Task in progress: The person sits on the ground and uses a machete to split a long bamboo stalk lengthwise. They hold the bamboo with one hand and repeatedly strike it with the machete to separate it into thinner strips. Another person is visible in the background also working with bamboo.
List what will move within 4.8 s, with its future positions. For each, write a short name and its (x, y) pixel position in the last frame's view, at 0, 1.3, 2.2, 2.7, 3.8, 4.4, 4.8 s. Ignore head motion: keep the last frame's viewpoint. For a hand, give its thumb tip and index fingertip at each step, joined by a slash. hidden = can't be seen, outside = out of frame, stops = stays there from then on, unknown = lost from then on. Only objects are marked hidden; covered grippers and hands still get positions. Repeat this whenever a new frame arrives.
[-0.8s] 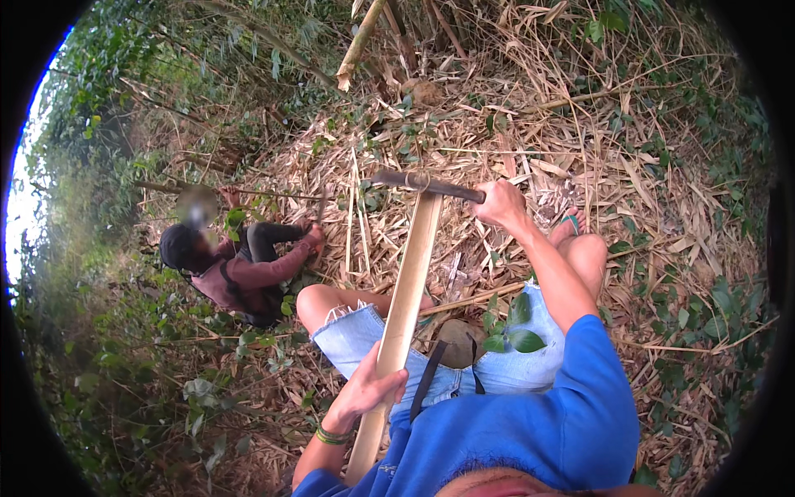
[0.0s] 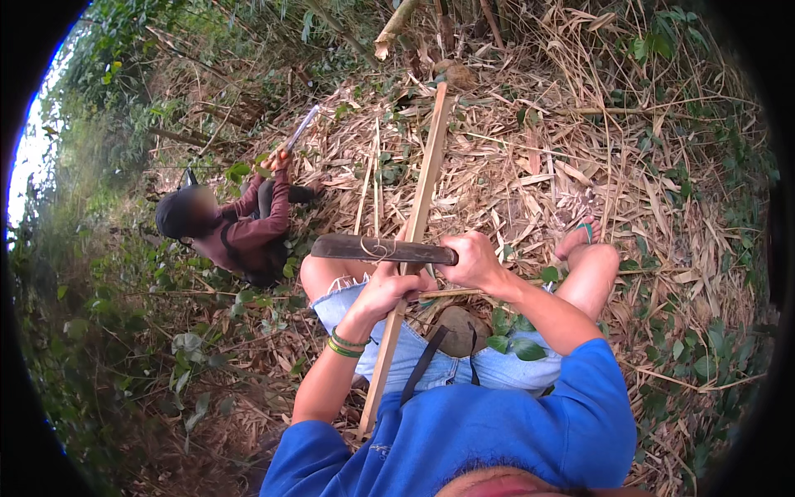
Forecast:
machete with reddish handle: (404, 252) (481, 155) (536, 145) (545, 144) (584, 155) (536, 147) (502, 171)
split bamboo piece: (410, 255) (417, 300) (445, 247) (447, 284) (466, 264) (474, 257) (484, 240)
left hand: (424, 283)/(410, 228) (403, 370)/(418, 289) (410, 331)/(392, 281) (426, 344)/(444, 317) (390, 371)/(382, 364) (471, 248)/(477, 255) (479, 222)/(496, 229)
right hand: (438, 255)/(449, 257) (498, 186)/(501, 194) (514, 165)/(506, 179) (517, 164)/(515, 176) (567, 143)/(562, 153) (519, 180)/(516, 177) (492, 245)/(487, 226)

